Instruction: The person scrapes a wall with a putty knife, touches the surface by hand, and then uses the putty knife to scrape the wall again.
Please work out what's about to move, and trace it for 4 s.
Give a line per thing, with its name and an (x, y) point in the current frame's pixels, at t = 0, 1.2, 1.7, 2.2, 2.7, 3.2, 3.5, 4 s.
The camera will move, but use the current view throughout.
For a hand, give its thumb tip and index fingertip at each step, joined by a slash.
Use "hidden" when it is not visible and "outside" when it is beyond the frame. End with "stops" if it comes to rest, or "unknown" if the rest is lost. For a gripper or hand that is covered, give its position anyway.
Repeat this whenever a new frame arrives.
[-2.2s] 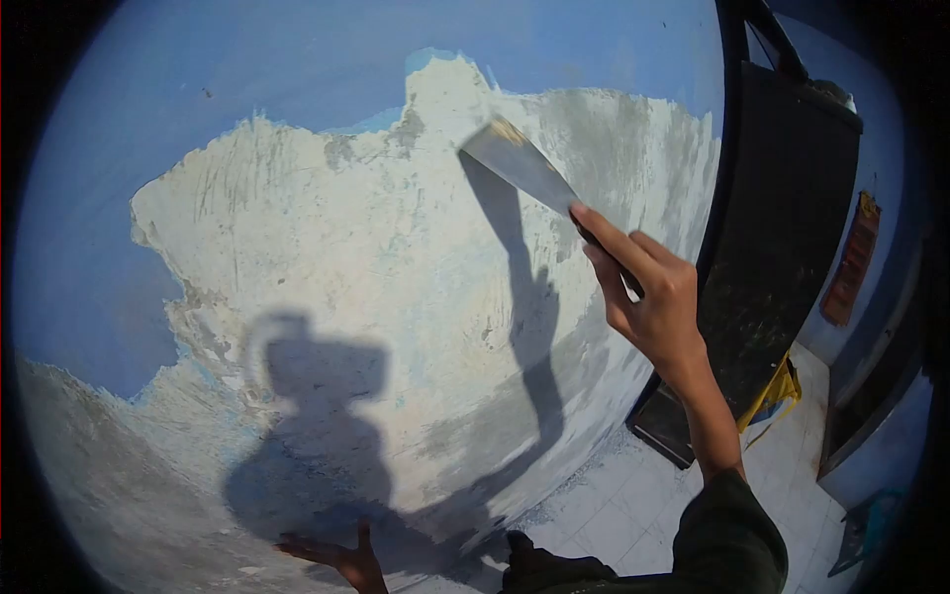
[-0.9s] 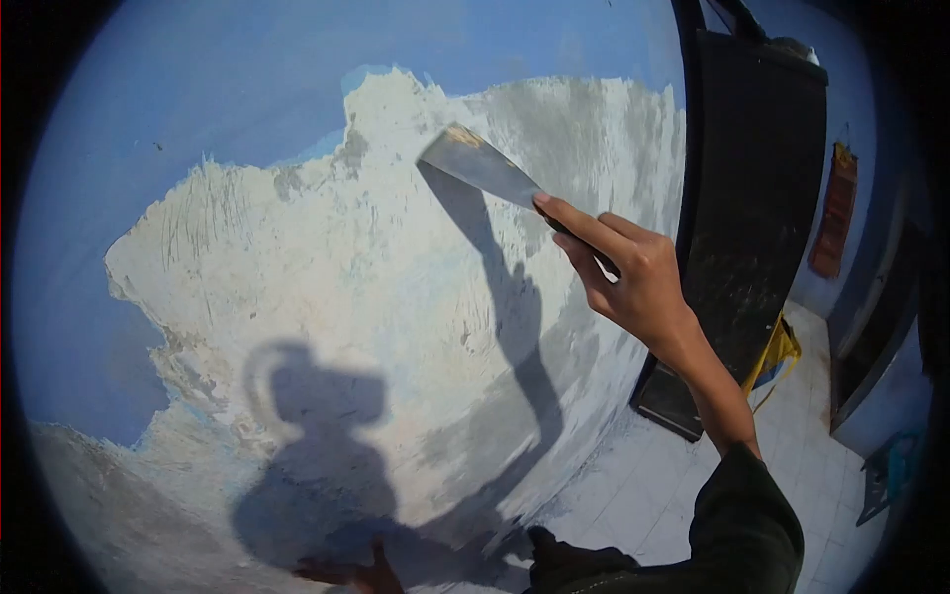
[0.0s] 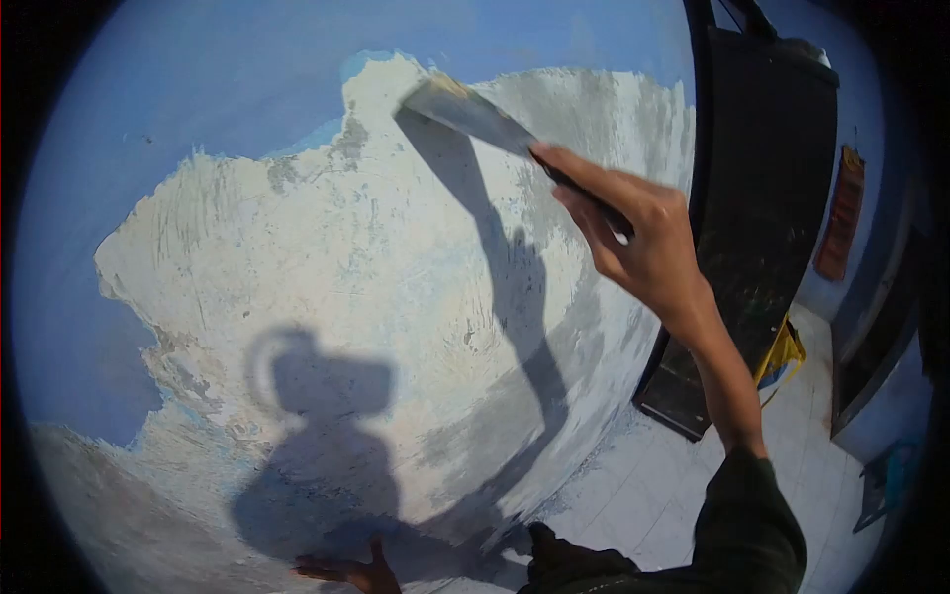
putty knife with black handle: (517, 141) (503, 136) (519, 173) (484, 113) (473, 112) (523, 242) (613, 464) (522, 503)
right hand: (560, 204)/(541, 155) (556, 208)/(533, 157) (552, 218)/(532, 168) (527, 179)/(507, 126) (515, 180)/(491, 126) (554, 300)/(543, 265) (627, 468)/(611, 470) (544, 526)/(539, 523)

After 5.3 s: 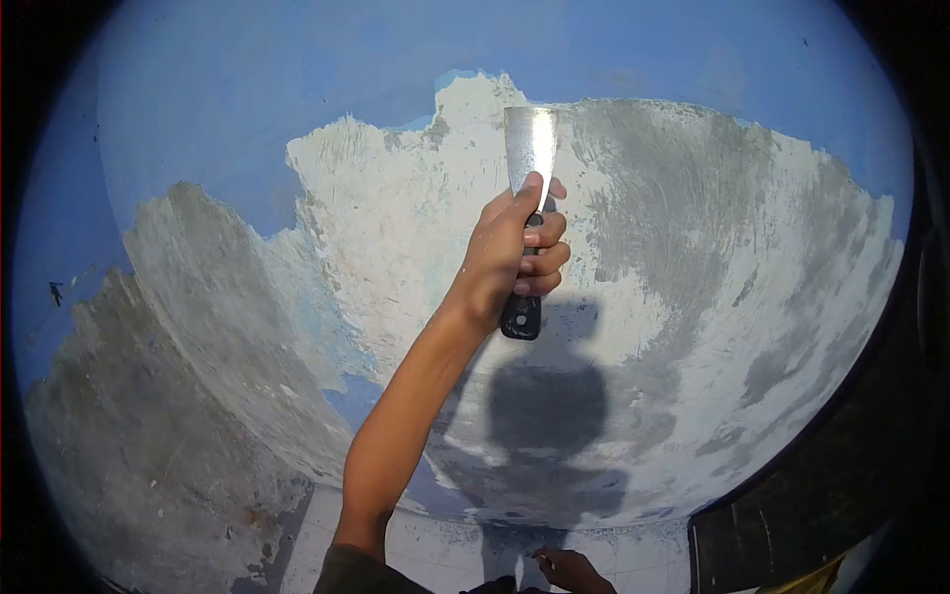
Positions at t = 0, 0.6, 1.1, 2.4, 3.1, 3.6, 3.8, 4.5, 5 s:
putty knife with black handle: (528, 205) (520, 209) (523, 148) (522, 180) (514, 198) (516, 164) (512, 185) (523, 192) (526, 168)
left hand: (540, 170)/(566, 189) (531, 167)/(555, 184) (530, 113)/(557, 124) (524, 135)/(554, 152) (507, 110)/(561, 124) (500, 81)/(551, 103) (500, 96)/(551, 120) (506, 92)/(561, 115) (508, 82)/(559, 113)
right hand: (538, 565)/(535, 554) (521, 565)/(522, 559) (534, 565)/(535, 558) (516, 556)/(516, 547) (512, 270)/(499, 267) (489, 185)/(488, 233) (486, 213)/(489, 260) (499, 203)/(495, 250) (501, 189)/(503, 242)

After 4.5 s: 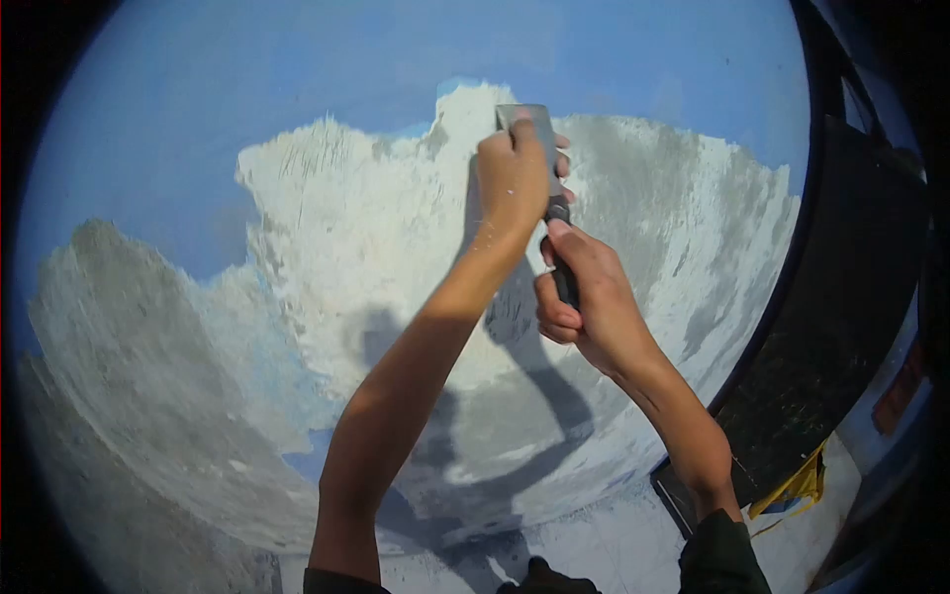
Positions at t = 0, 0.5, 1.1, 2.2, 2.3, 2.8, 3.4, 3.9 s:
putty knife with black handle: (554, 199) (555, 177) (539, 135) (539, 173) (540, 182) (539, 180) (523, 169) (504, 174)
left hand: (521, 105)/(560, 129) (521, 96)/(559, 128) (504, 63)/(541, 96) (489, 94)/(538, 121) (491, 97)/(539, 128) (484, 94)/(537, 128) (487, 109)/(527, 141) (457, 111)/(482, 142)
right hand: (560, 209)/(550, 254) (560, 196)/(559, 245) (546, 159)/(547, 209) (545, 186)/(552, 239) (548, 194)/(554, 247) (547, 201)/(536, 253) (525, 193)/(523, 242) (505, 201)/(502, 252)

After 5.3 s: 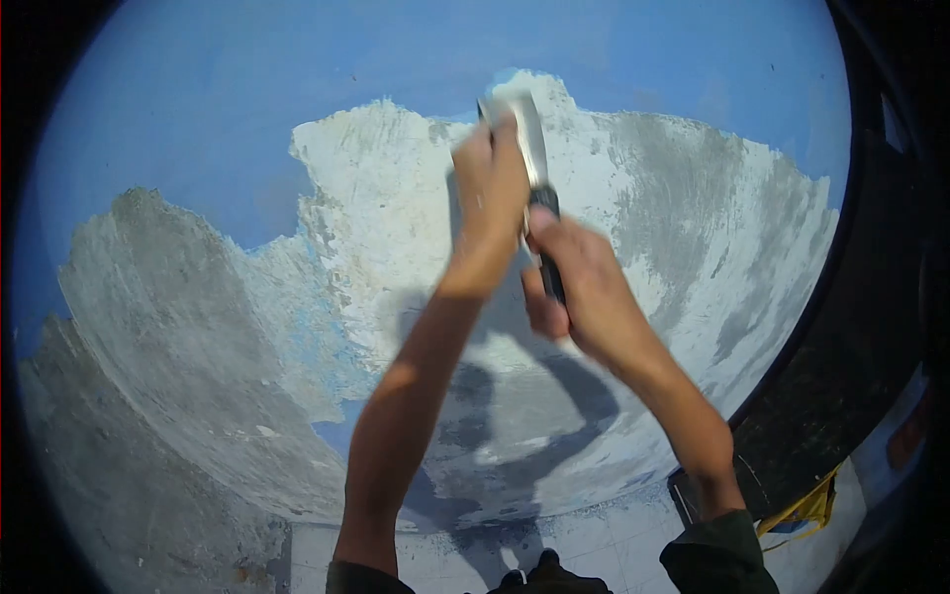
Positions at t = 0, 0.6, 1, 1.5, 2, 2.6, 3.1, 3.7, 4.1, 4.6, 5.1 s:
putty knife with black handle: (539, 184) (529, 178) (541, 201) (541, 182) (538, 187) (534, 190) (531, 186) (525, 194) (516, 189) (513, 200) (506, 192)
left hand: (500, 109)/(521, 133) (495, 115)/(520, 138) (502, 119)/(528, 136) (500, 115)/(531, 128) (492, 116)/(523, 145) (492, 121)/(521, 132) (489, 118)/(521, 125) (486, 122)/(517, 130) (480, 121)/(510, 126) stops
right hand: (533, 199)/(537, 250) (527, 211)/(528, 260) (538, 221)/(539, 268) (539, 213)/(544, 262) (540, 217)/(547, 268) (533, 219)/(536, 268) (530, 215)/(544, 269) (520, 221)/(535, 271) (511, 218)/(525, 269) (513, 229)/(502, 273) (507, 224)/(499, 269)

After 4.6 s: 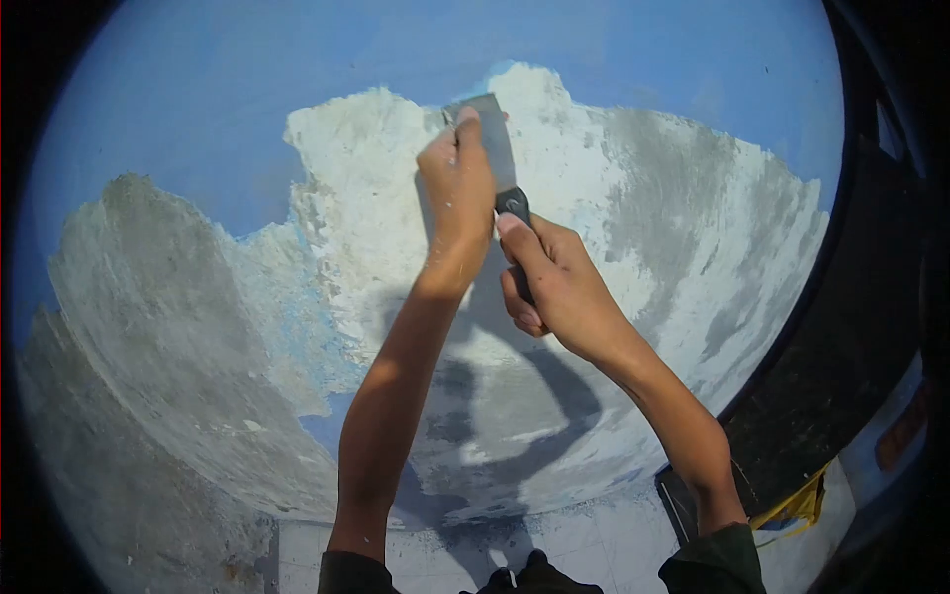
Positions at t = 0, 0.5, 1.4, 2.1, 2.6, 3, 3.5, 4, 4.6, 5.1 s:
putty knife with black handle: (508, 189) (501, 181) (493, 195) (476, 191) (453, 156) (637, 419) (511, 568) (526, 574) outside (516, 482)
left hand: (472, 111)/(501, 121) (472, 111)/(499, 124) (456, 117)/(491, 132) (450, 119)/(480, 135) (420, 89)/(441, 141) (446, 157)/(411, 110) (453, 517)/(453, 509) outside/(456, 593) outside (387, 552)/(388, 540)
right hand: (508, 215)/(496, 260) (502, 211)/(493, 256) (484, 219)/(496, 270) (470, 223)/(469, 269) (447, 194)/(461, 245) (630, 438)/(619, 461) (534, 578)/(537, 572) (536, 588)/(539, 575) outside (524, 503)/(531, 485)

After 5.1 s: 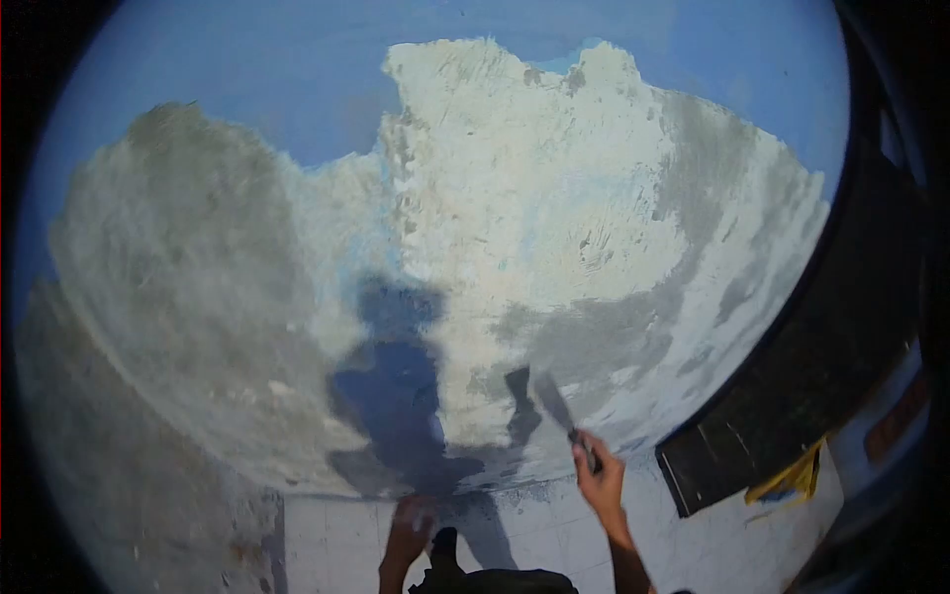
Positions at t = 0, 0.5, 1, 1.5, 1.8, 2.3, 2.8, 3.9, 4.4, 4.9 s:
putty knife with black handle: (570, 426) (586, 132) (575, 144) (583, 106) (586, 118) (588, 128) (614, 128) (612, 119) (620, 148) (604, 116)
left hand: (431, 513)/(430, 500) (349, 377)/(282, 348) (358, 396)/(330, 366) (351, 382)/(319, 354) (352, 376)/(305, 348) (349, 375)/(281, 349) (350, 375)/(283, 351) (355, 378)/(291, 355) (358, 382)/(294, 366) (356, 380)/(301, 364)
right hand: (578, 446)/(583, 428) (596, 166)/(606, 141) (579, 179)/(590, 153) (590, 150)/(597, 124) (588, 163)/(594, 136) (594, 159)/(600, 132) (619, 169)/(623, 142) (613, 161)/(619, 139) (618, 184)/(628, 155) (605, 164)/(611, 138)

